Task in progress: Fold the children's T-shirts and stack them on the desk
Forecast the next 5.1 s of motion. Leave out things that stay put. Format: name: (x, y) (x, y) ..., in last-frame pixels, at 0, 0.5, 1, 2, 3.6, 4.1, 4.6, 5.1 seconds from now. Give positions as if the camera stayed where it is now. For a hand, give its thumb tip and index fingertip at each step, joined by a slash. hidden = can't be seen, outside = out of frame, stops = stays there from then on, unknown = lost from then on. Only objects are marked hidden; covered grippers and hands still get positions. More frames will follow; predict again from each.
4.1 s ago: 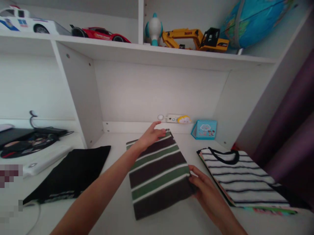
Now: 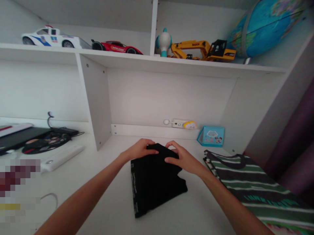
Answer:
black printed T-shirt: (156, 180) hidden (135, 130) (179, 177) (163, 155) (156, 118) (152, 185) (152, 185)
left hand: (159, 153)/(158, 152) (108, 172)/(122, 167) (149, 118)/(147, 115) (152, 132)/(158, 124) (99, 76)/(101, 76) (102, 101)/(109, 97) (109, 202)/(118, 189) (137, 165)/(135, 155)
right hand: (166, 161)/(165, 153) (225, 143)/(225, 155) (185, 128)/(185, 116) (177, 137)/(175, 140) unknown

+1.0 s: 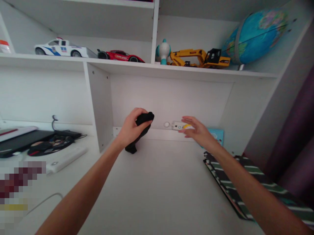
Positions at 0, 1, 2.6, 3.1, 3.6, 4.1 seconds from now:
black printed T-shirt: (140, 131) (178, 171) (164, 155) (157, 121) (153, 185) (153, 185)
left hand: (151, 121)/(149, 117) (154, 133)/(160, 126) (108, 84)/(109, 84) (110, 105)/(115, 101) (114, 200)/(122, 188) (139, 167)/(137, 156)
right hand: (184, 130)/(184, 119) (177, 137)/(175, 140) unknown

